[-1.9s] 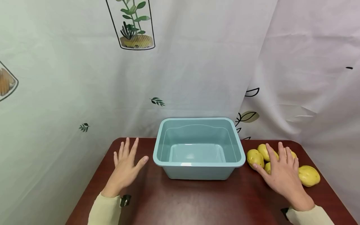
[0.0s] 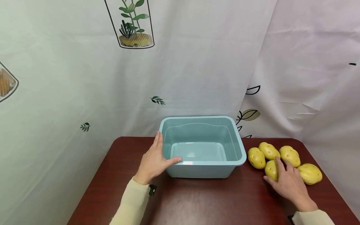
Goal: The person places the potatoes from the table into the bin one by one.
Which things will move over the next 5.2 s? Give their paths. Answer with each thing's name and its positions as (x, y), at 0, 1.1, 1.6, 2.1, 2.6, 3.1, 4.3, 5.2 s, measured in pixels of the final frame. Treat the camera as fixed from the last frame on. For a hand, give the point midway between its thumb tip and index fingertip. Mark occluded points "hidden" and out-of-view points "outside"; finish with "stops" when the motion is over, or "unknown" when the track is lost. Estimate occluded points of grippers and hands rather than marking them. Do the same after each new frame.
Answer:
yellow potato with dark spots: (272, 169) (272, 169) (273, 170) (273, 169) (275, 168) (274, 168) (272, 161) (269, 157)
right hand: (272, 169) (276, 169) (276, 170) (276, 169) (277, 168) (276, 167) (274, 161) (270, 156)

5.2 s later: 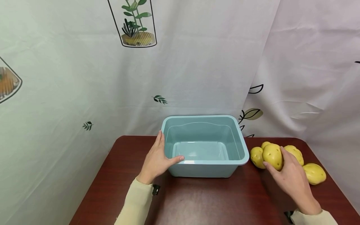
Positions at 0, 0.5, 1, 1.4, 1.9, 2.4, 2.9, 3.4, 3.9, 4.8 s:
yellow potato with dark spots: (273, 156) (272, 154) (271, 152) (269, 150) (267, 147) (263, 145) (258, 144) (252, 142) (247, 142) (237, 140)
right hand: (274, 156) (272, 154) (272, 150) (270, 148) (268, 146) (264, 145) (259, 143) (253, 143) (247, 141) (236, 141)

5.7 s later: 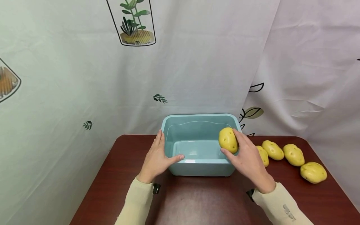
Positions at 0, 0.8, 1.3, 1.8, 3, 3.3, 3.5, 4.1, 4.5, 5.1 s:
yellow potato with dark spots: (228, 141) (225, 143) (226, 152) (209, 150) stops
right hand: (227, 141) (222, 143) (223, 144) (231, 142) (253, 142) (255, 142) (255, 142) (257, 145) (258, 146) (258, 149)

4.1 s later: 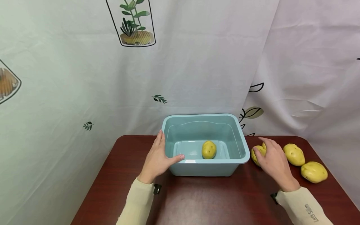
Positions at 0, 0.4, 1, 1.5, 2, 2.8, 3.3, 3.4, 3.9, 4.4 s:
right hand: (258, 144) (258, 146) (258, 149) (258, 152) (259, 154) stops

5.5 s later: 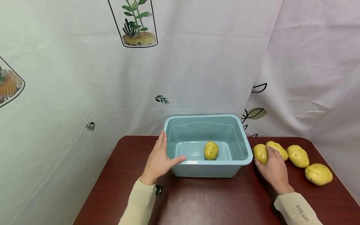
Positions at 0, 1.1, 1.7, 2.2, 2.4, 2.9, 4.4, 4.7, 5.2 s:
oblong yellow potato: (260, 154) (264, 151) (265, 150) (266, 148) (266, 147) (266, 146) (263, 143) (261, 143) (259, 142)
right hand: (262, 155) (265, 152) (266, 150) (266, 149) (266, 148) (266, 146) (263, 143) (261, 142) (258, 141)

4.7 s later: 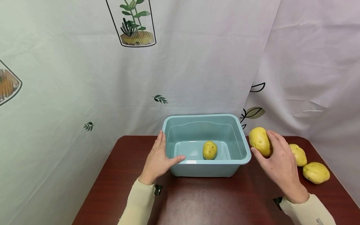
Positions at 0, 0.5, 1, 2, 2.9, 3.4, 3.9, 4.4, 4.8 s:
oblong yellow potato: (260, 142) (257, 141) (254, 141) (242, 141) (235, 142) (231, 143) (228, 144) (226, 145) (190, 157)
right hand: (260, 141) (257, 140) (253, 141) (240, 142) (234, 143) (230, 144) (227, 145) (225, 145) (229, 145)

